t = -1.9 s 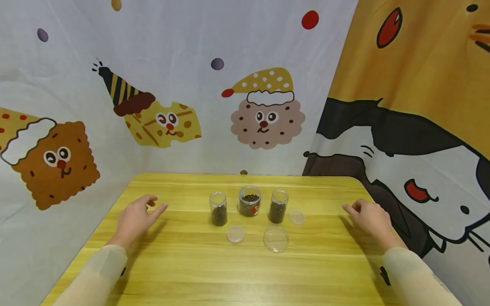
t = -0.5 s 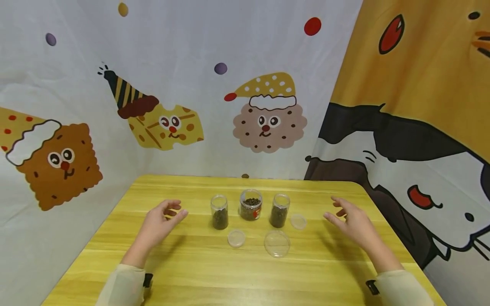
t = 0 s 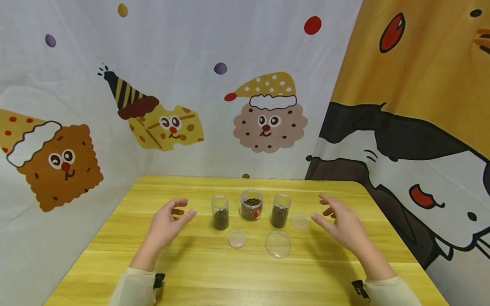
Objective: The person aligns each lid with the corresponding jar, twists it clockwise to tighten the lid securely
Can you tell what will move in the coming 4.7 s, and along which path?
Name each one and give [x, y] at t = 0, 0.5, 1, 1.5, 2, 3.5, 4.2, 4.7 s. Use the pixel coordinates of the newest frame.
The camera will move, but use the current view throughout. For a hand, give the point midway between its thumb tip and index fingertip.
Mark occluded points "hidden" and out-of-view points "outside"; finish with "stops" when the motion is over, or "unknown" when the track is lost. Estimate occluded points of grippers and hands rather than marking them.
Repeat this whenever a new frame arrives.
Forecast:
narrow clear jar of dark grains: [220, 212] [220, 212] [220, 212] [220, 212] [220, 211] [217, 207] [226, 220] [228, 223]
small translucent lid: [237, 239] [237, 239] [237, 239] [237, 239] [236, 238] [241, 226] [244, 209] [239, 216]
left hand: [192, 206] [203, 206] [211, 206] [218, 208] [222, 209] [224, 209] [232, 224] [236, 225]
right hand: [317, 206] [294, 211] [259, 222] [240, 233] [234, 239] [237, 225] [241, 207] [237, 215]

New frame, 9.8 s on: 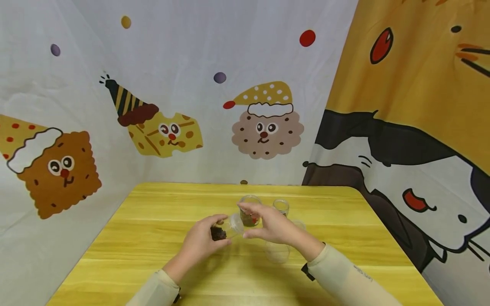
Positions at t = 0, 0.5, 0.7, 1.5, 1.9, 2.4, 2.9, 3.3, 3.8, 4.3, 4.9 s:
right hand: [240, 221] [238, 228] [239, 227] [239, 225] [239, 225] [236, 229] stops

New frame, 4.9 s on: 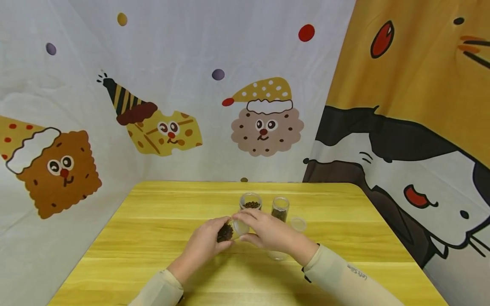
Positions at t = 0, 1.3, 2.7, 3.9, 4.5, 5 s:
narrow clear jar of dark grains: [229, 230] [228, 229] [209, 213] [204, 208] stops
small translucent lid: [240, 224] [239, 223] [209, 199] [202, 197] stops
large clear lid: [278, 254] [278, 254] [278, 254] [278, 254] [278, 254] [275, 243]
left hand: [233, 232] [232, 229] [212, 208] [205, 225] [245, 212] [252, 209]
right hand: [237, 229] [235, 223] [226, 224] [260, 232] [267, 238] [270, 244]

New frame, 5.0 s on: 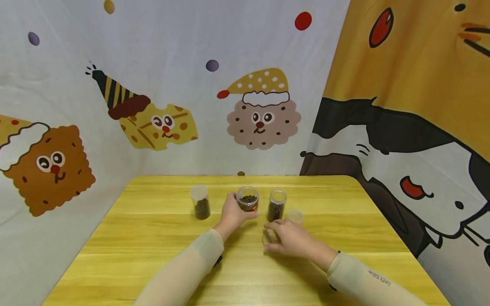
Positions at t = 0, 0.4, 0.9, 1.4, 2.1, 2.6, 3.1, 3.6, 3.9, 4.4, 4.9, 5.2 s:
wide clear jar with red label: [248, 201] [248, 201] [247, 201] [238, 212] [234, 218] [231, 217] [230, 217] [230, 218] [229, 218] [230, 221] [232, 218] [229, 216]
large clear lid: [272, 239] [271, 240] [270, 241] [258, 206] [241, 209] [245, 207] [244, 209] [244, 211] [243, 211] [244, 215] [245, 210] [241, 209]
left hand: [248, 203] [250, 202] [251, 202] [244, 212] [240, 217] stops
right hand: [267, 238] [268, 241] [267, 233] [252, 202] [236, 205] [238, 207] [238, 210] [238, 213] [238, 213] [240, 217] [238, 205] [239, 209]

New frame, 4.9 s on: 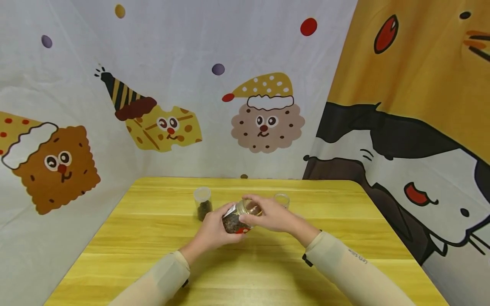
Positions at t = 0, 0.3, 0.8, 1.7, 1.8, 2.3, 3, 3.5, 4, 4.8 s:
right hand: [242, 208] [243, 211] [244, 212] [243, 216] [243, 217] [243, 217] [241, 214] [243, 220] [243, 218] [241, 216]

